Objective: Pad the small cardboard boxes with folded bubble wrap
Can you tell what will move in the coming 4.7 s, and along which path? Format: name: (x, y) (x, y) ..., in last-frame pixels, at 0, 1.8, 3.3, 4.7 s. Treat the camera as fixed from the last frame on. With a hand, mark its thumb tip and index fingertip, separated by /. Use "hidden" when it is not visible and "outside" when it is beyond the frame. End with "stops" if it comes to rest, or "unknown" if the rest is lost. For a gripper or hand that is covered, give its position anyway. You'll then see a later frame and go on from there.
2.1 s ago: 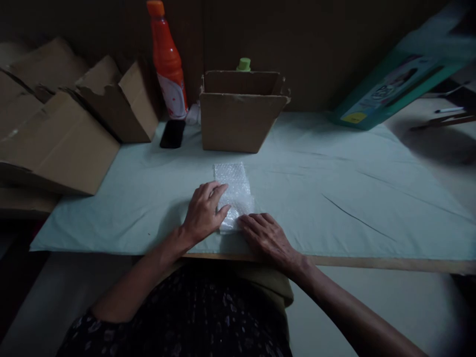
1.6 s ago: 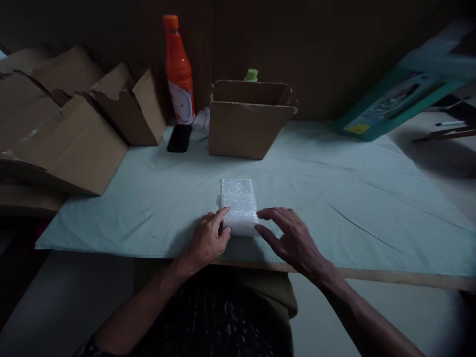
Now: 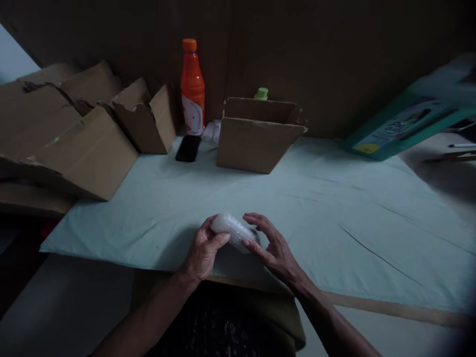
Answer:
small open cardboard box with red packets: (256, 136) (242, 201) (149, 173) (120, 156)
bubble wrap sheet: (235, 232) hidden (165, 156) (132, 139)
left hand: (229, 233)/(224, 218) (207, 231)/(222, 229) (141, 208)/(122, 198) unknown
right hand: (244, 240)/(242, 222) (255, 186)/(258, 191) (183, 178)/(181, 167) (158, 193)/(155, 177)

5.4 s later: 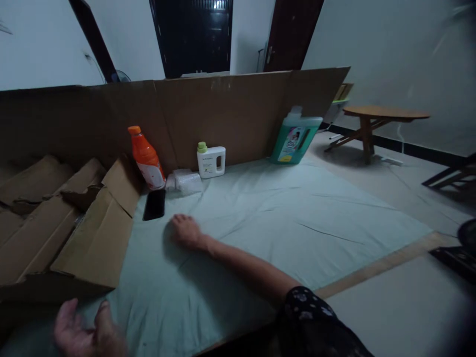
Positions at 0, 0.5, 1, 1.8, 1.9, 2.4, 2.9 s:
bubble wrap sheet: (189, 183) (189, 183) (189, 183) (198, 193) (205, 200) (186, 178) (188, 185)
left hand: (103, 297)/(67, 302) (118, 298)/(110, 290) (193, 222)/(195, 215) (195, 222)/(199, 219) stops
right hand: (171, 237)/(173, 226) (322, 217)/(331, 225) unknown

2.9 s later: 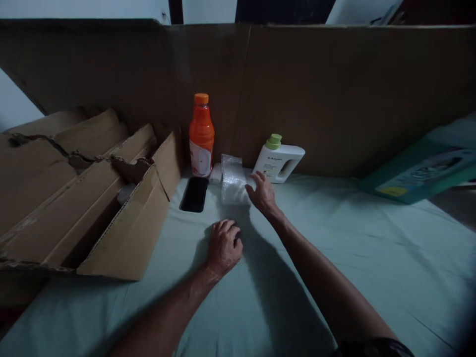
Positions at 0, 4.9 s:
bubble wrap sheet: (235, 184) (224, 183)
left hand: (236, 238)/(242, 234) (186, 217)/(194, 223)
right hand: (244, 185)/(245, 174) (173, 250)/(180, 258)

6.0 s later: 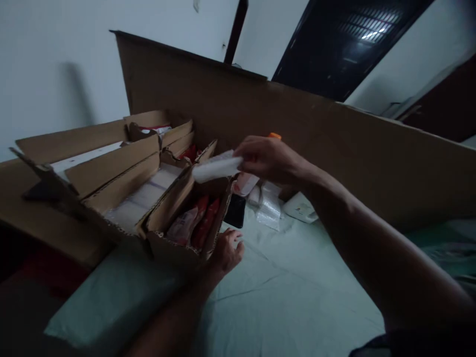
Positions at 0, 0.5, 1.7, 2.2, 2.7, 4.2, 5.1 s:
bubble wrap sheet: (216, 169) (246, 239) hidden hidden hidden hidden hidden
bubble wrap piece: hidden (220, 167) (220, 167) (216, 161) (211, 155) hidden (277, 189)
bubble wrap piece: hidden hidden hidden hidden hidden (190, 145) (285, 208)
long bubble wrap sheet: (145, 198) (145, 198) (145, 198) (145, 198) (145, 198) (145, 198) (147, 146)
left hand: (241, 244)/(244, 237) (250, 244)/(247, 235) (252, 251)/(254, 244) (250, 249)/(254, 243) stops
right hand: (239, 165)/(230, 162) (261, 253)/(254, 252) (259, 173)/(255, 172) unknown

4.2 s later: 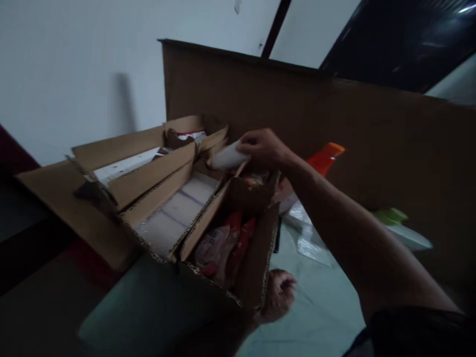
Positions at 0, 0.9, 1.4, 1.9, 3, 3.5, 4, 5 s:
bubble wrap piece: (229, 157) (340, 242) stops
long bubble wrap sheet: (177, 214) (185, 158) (190, 127) (301, 183) hidden (301, 265) (306, 269) (289, 282)
bubble wrap piece: hidden hidden hidden hidden hidden hidden (177, 132) (286, 293)
right hand: (241, 153)/(243, 155) (349, 218)/(350, 217) (290, 272)/(280, 264) (377, 259)/(371, 169) unknown

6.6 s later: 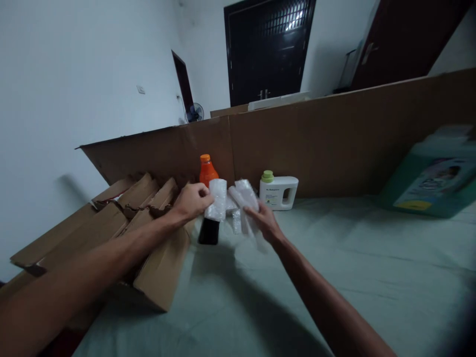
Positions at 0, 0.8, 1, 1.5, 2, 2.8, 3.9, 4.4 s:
small open cardboard box with red packets: (152, 263) (152, 263) (152, 263) (152, 263) (148, 257) (183, 289) (285, 277) (255, 269)
folded bubble wrap piece: (216, 199) (238, 204) (237, 203) (230, 206) (230, 206) (230, 206) (234, 207) (353, 277)
left hand: (210, 197)/(209, 198) (241, 219)/(241, 203) (241, 221)/(235, 200) (210, 311)/(194, 280) (141, 345)/(110, 331) unknown
right hand: (239, 204)/(241, 205) (252, 211)/(251, 203) (255, 210)/(256, 200) (231, 238)/(225, 223) (160, 251)/(159, 250) (236, 333)/(227, 290) (244, 204)/(244, 204) (399, 317)/(378, 300)

